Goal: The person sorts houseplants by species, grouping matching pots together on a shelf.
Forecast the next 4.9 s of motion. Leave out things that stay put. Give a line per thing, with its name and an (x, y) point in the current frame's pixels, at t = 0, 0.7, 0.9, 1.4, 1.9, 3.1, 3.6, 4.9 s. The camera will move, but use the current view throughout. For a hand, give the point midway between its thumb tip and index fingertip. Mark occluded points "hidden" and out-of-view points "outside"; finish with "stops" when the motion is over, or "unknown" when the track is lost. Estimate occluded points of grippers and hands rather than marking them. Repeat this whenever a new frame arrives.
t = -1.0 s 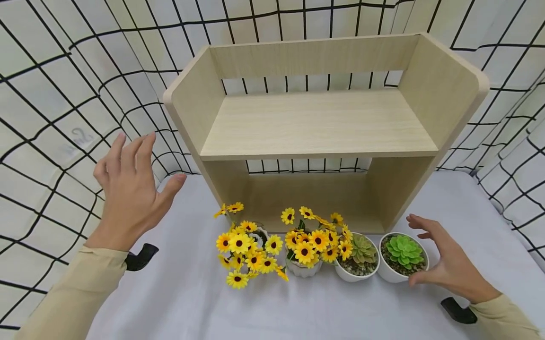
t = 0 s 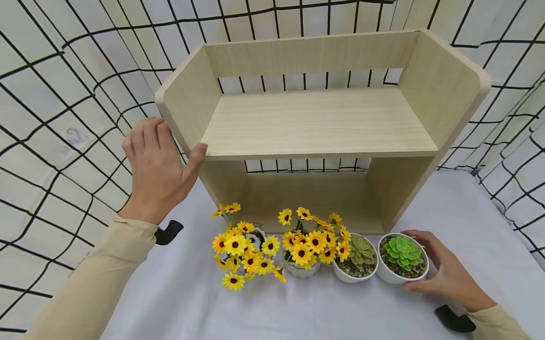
bright green succulent in white pot: (402, 259) (401, 257) (402, 257) (405, 255) (421, 242) (438, 167) (407, 129) (381, 91)
right hand: (391, 257) (391, 257) (390, 256) (395, 252) (410, 240) (429, 169) (396, 126) (370, 83)

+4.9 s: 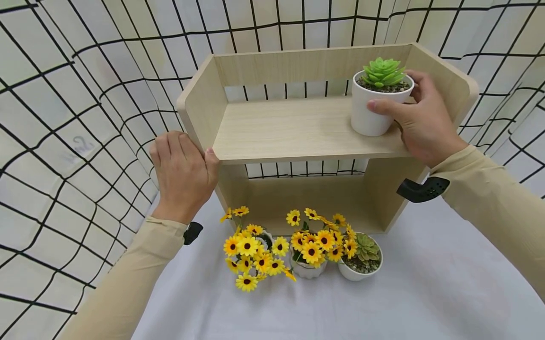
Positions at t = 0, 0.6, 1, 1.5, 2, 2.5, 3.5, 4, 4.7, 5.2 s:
olive green succulent in white pot: (361, 257) (361, 257) (361, 257) (361, 257) (361, 257) (361, 257) (364, 256) (376, 254) (392, 234) (386, 199)
right hand: (370, 90) (384, 105) (393, 156) (379, 217) (361, 246) (354, 255) (353, 254) (365, 253) (382, 234) (374, 198)

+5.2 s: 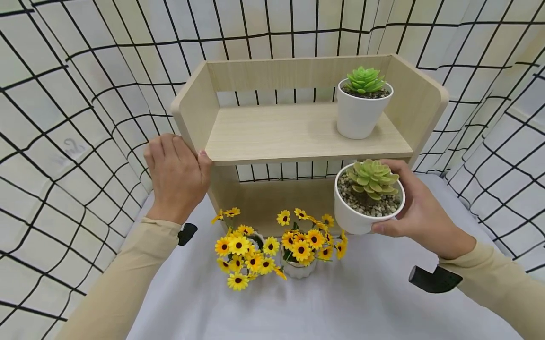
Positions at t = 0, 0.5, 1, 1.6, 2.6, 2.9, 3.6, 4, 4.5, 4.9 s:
olive green succulent in white pot: (368, 196) (351, 144) (312, 110) (291, 110) (299, 103) stops
right hand: (358, 196) (343, 142) (306, 108) (284, 107) (293, 102) (303, 119) (333, 178) (331, 223) (336, 244) (333, 255)

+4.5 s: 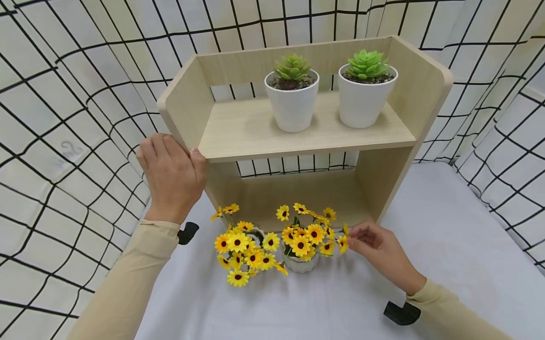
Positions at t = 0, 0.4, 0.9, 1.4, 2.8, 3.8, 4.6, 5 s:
orange-yellow daisies in white ribbed pot: (306, 240) (306, 240) (306, 240) (306, 240) (306, 241) (306, 241) (317, 218) (324, 201)
right hand: (337, 239) (335, 250) (321, 258) (308, 249) (293, 248) (293, 248) (305, 222) (312, 206)

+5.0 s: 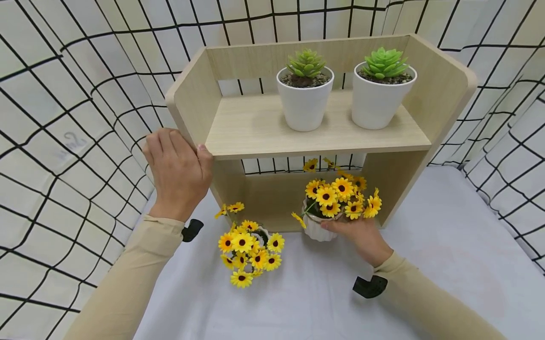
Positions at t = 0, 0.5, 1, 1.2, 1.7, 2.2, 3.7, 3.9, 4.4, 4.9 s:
orange-yellow daisies in white ribbed pot: (331, 203) (334, 193) (335, 189) (338, 187) (339, 186) stops
right hand: (319, 207) (320, 199) (323, 194) (326, 192) (328, 188) (328, 192) (339, 201) (340, 205) (322, 223) (289, 234)

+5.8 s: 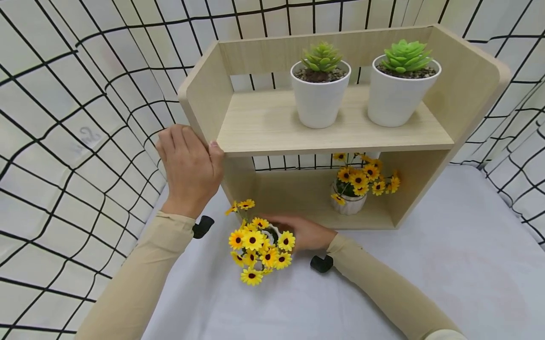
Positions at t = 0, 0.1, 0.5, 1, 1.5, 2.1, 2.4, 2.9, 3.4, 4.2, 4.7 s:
yellow daisies in white ribbed pot: (261, 244) (260, 244) (262, 247) (267, 248) (268, 247) (268, 248) (268, 248) (274, 239) (276, 219) (281, 195) (279, 189)
right hand: (257, 236) (257, 238) (259, 242) (268, 246) (272, 246) (275, 246) (276, 248) (282, 241) (285, 221) (288, 201) (284, 196)

